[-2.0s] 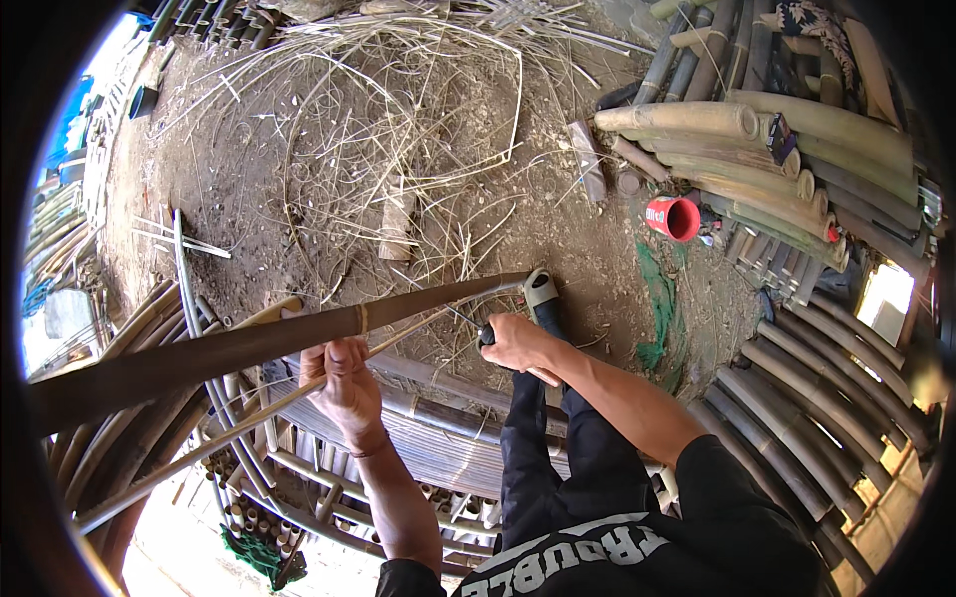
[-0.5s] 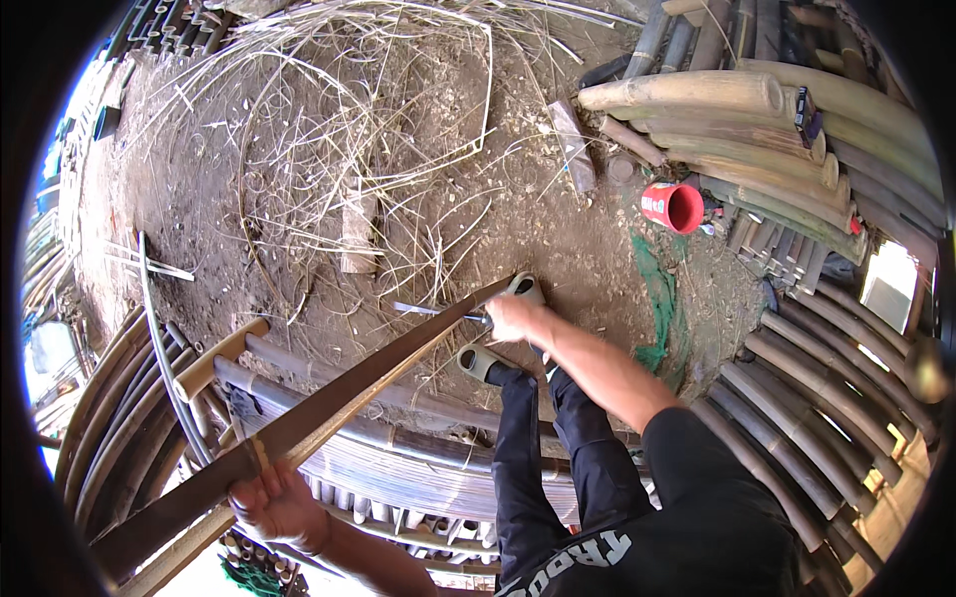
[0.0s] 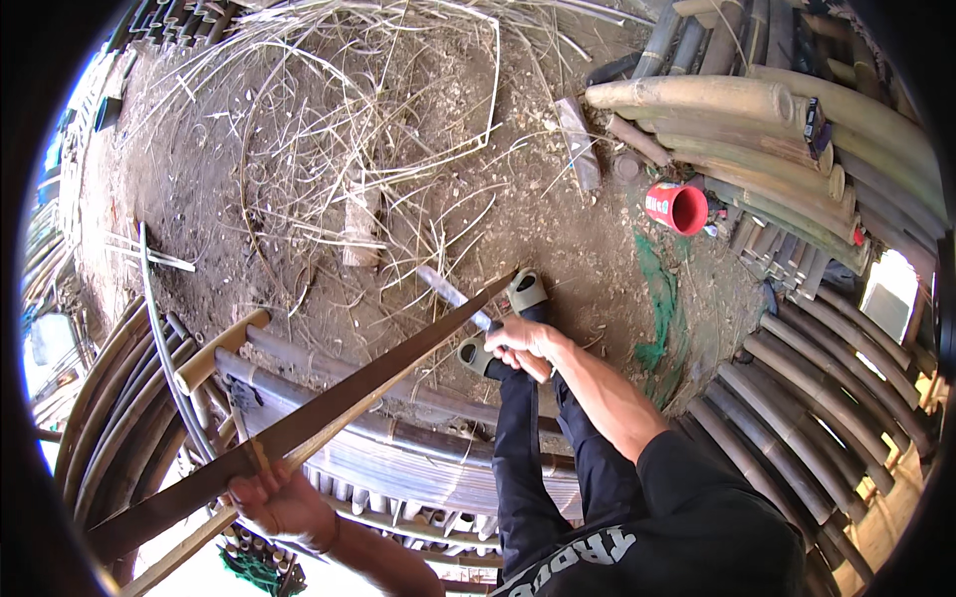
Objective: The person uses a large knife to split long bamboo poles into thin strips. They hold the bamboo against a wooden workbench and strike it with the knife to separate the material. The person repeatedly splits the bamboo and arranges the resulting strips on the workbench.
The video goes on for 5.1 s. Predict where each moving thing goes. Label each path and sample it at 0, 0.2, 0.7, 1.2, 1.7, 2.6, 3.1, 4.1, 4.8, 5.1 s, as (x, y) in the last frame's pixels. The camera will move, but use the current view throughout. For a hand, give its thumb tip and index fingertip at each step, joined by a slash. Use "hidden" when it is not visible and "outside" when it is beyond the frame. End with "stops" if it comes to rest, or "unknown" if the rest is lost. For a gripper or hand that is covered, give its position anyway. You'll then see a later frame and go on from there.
large knife with wooden handle: (469, 309) (459, 316) (322, 393) hidden (246, 506) outside (734, 573) hidden hidden hidden
long bamboo slat with dark skin: (329, 406) (319, 412) hidden hidden (59, 412) hidden hidden hidden hidden hidden
pale split bamboo strip: hidden hidden hidden outside (286, 570) (345, 544) stops
left hand: (229, 491)/(252, 504) (199, 522)/(234, 533) unknown
right hand: (483, 354)/(493, 355) (492, 351)/(500, 346) (483, 538)/(457, 468) outside (389, 534)/(397, 485) outside (712, 590)/(717, 547) unknown

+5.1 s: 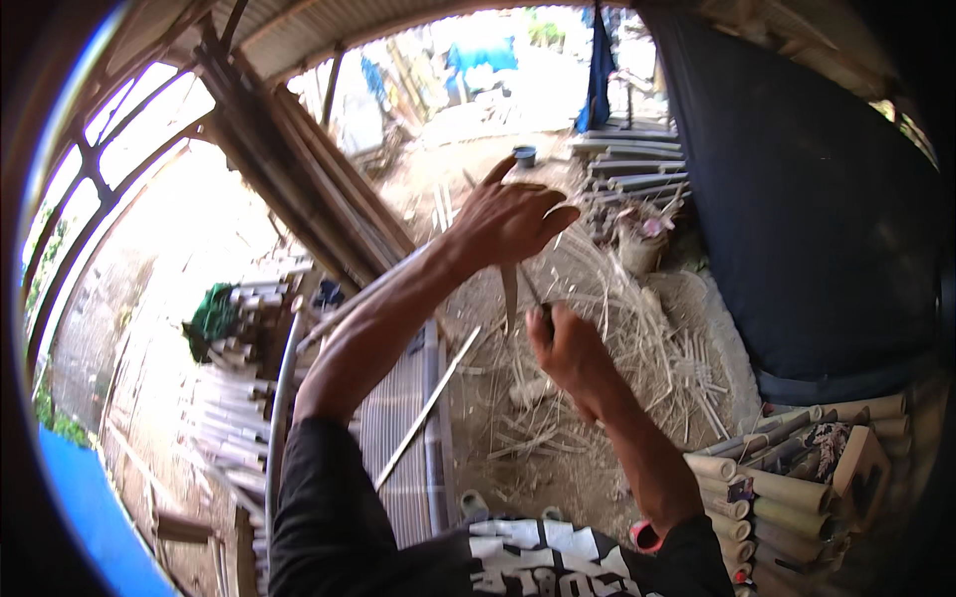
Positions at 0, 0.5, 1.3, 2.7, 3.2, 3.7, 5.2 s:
large knife with wooden handle: (530, 287) (528, 237) (465, 213) (540, 289) (560, 369) (564, 378) (560, 435)
long bamboo slat with dark skin: (509, 284) (507, 254) (441, 232) (519, 264) (536, 272) (553, 295) (543, 357)
left hand: (578, 208)/(566, 192) (500, 214)/(497, 205) (452, 141)/(442, 148) (539, 193)/(537, 196) (565, 222)/(558, 228) (580, 300)/(575, 305) (570, 396)/(569, 393)
right hand: (531, 316)/(543, 322) (538, 282)/(556, 289) (470, 233)/(488, 233) (531, 312)/(548, 317) (550, 388)/(561, 401) (565, 382)/(577, 389) (558, 461)/(565, 462)

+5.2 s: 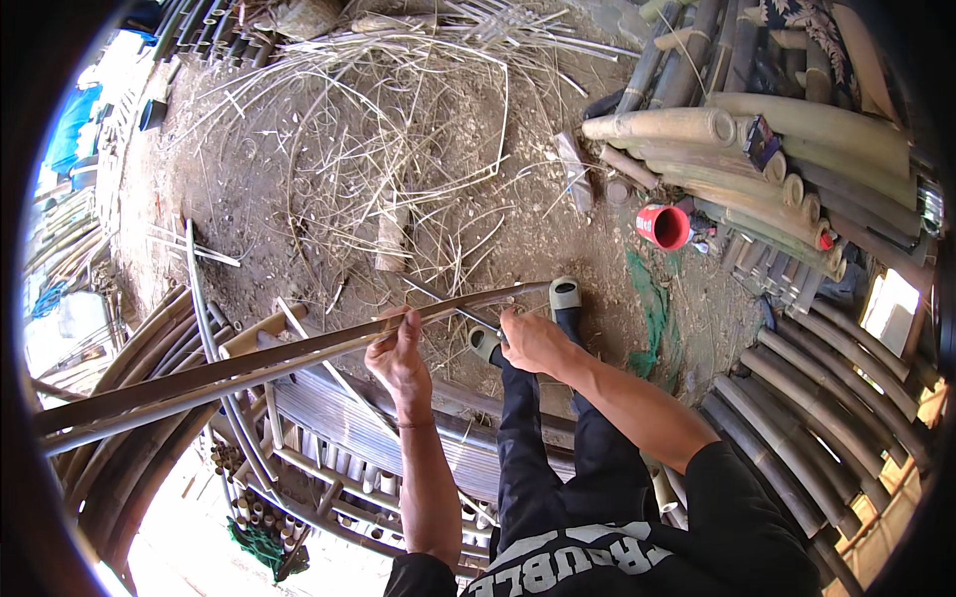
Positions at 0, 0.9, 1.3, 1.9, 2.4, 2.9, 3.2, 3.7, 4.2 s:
large knife with wooden handle: (468, 313) (453, 326) (500, 294) (496, 295) (507, 298) (538, 292) (535, 295) (233, 541) (329, 568)
long bamboo slat with dark skin: (314, 346) (418, 325) (411, 330) (415, 329) (419, 342) (379, 398) (359, 536) outside (277, 564)
left hand: (408, 316)/(402, 309) (408, 326)/(406, 327) (379, 347)/(382, 346) (378, 345)/(384, 358) (391, 355)/(397, 367) (233, 531)/(239, 513) outside outside (411, 589)/(412, 579)
right hand: (506, 343)/(513, 330) (494, 341)/(506, 333) (519, 322)/(528, 317) (480, 320)/(492, 319) (524, 324)/(532, 330) (563, 326)/(573, 320) (568, 333)/(584, 324) (325, 574)/(282, 513) (356, 579)/(351, 566)

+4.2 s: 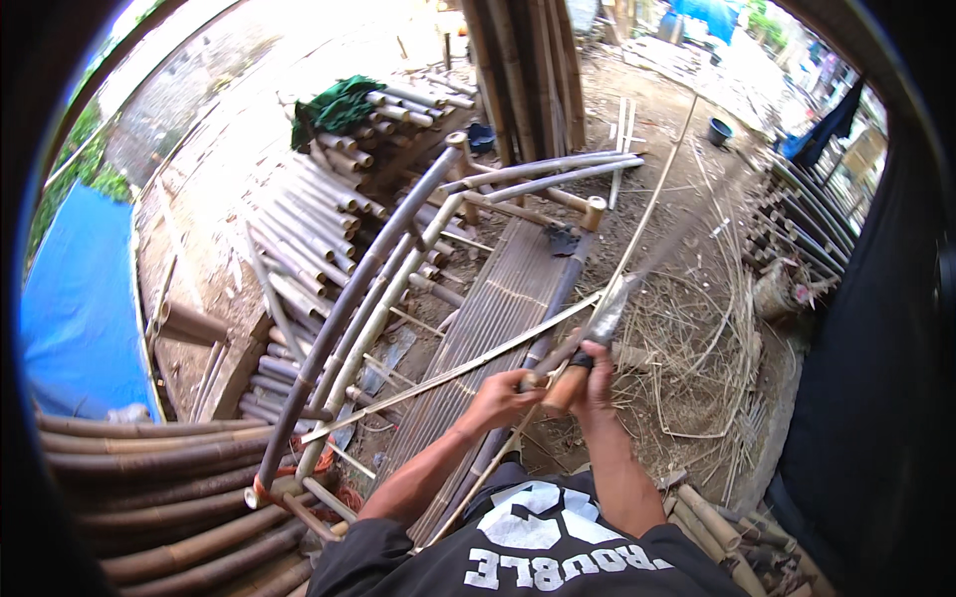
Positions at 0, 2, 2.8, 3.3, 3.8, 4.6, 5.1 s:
large knife with wooden handle: (602, 321) (761, 411) (756, 304) (759, 253) (747, 269) (726, 305) (707, 427)
long bamboo slat with dark skin: (620, 269) (847, 230) (805, 286) (810, 283) (814, 280) (800, 273) (721, 201)
thin split bamboo strip: (657, 254) (521, 281) stops
right hand: (587, 344)/(575, 333) (739, 436)/(736, 437) (757, 364)/(756, 364) (766, 336)/(768, 327) (750, 330)/(748, 331) (723, 330)/(717, 345) (699, 433)/(701, 437)

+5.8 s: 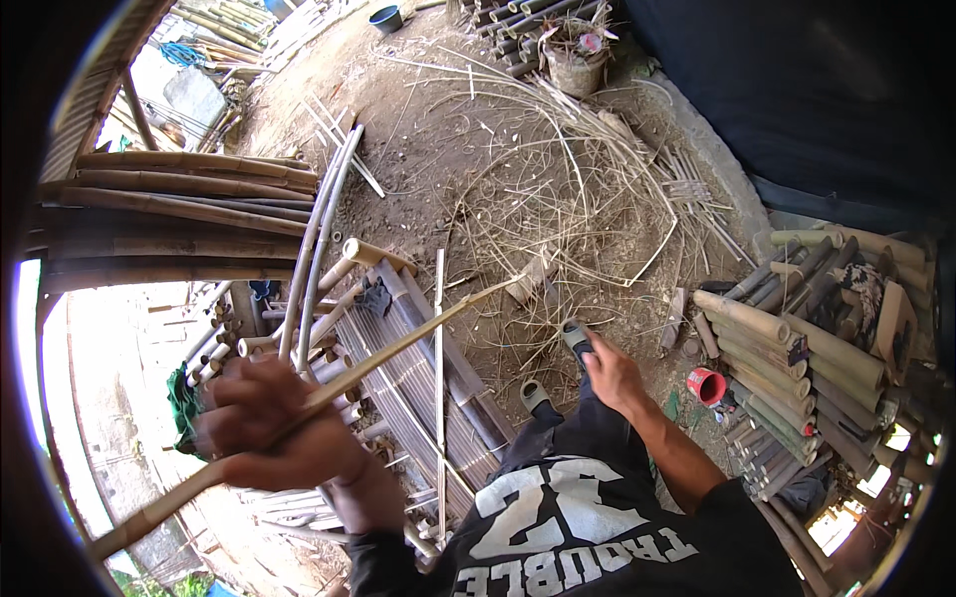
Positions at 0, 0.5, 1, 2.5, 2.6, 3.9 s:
large knife with wooden handle: (577, 327) (482, 284) (456, 279) (514, 276) (510, 275) (548, 239)
long bamboo slat with dark skin: (351, 376) (472, 240) (477, 225) (498, 239) (496, 246) (418, 272)
left hand: (205, 484)/(259, 432) (402, 315)/(425, 293) (397, 293)/(425, 269) (452, 236)/(465, 246) (447, 238)/(461, 248) (267, 405)/(295, 374)
right hand: (587, 354)/(591, 346) (530, 307)/(535, 303) (513, 290)/(523, 288) (534, 286)/(543, 292) (529, 287)/(539, 292) (548, 269)/(549, 272)

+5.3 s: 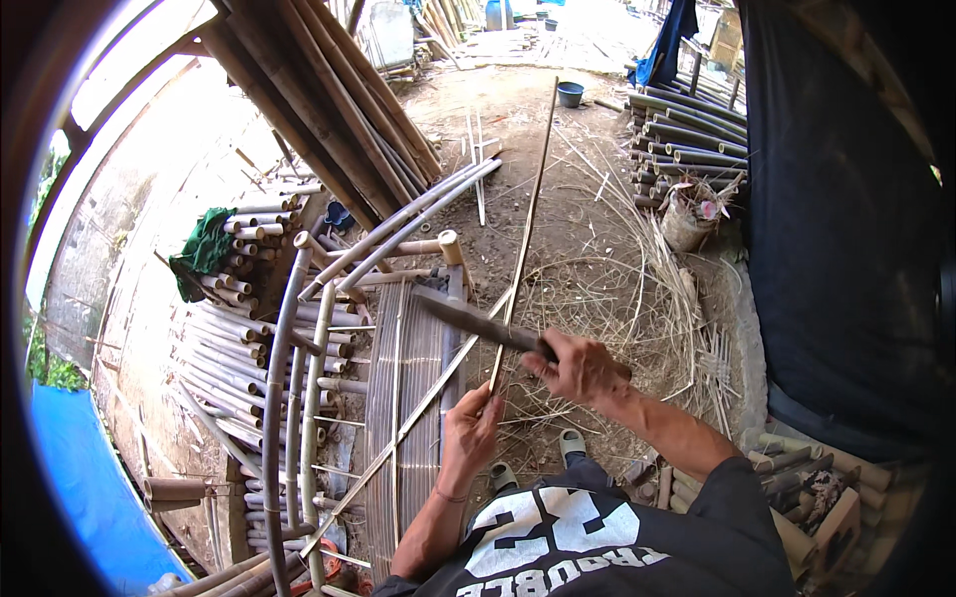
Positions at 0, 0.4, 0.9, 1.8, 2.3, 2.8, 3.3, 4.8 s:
large knife with wooden handle: (490, 328) (543, 289) (543, 316) (734, 147) (564, 314) (606, 269) (561, 329) (586, 277)
long bamboo slat with dark skin: (514, 298) (557, 294) (571, 299) (568, 372) (588, 293) (606, 302) (605, 299) (609, 307)
left hand: (499, 398)/(500, 384) (522, 440)/(522, 421) (520, 473)/(520, 451) (468, 542)/(474, 531) (557, 396)/(562, 377) (557, 451)/(561, 427) (548, 479)/(554, 457) (550, 453)/(570, 429)
right hand: (526, 362)/(553, 353) (580, 320)/(597, 319) (596, 320)/(610, 320) (732, 172)/(738, 204) (591, 360)/(608, 355) (627, 315)/(633, 319) (626, 330)/(638, 322) (635, 312)/(647, 300)

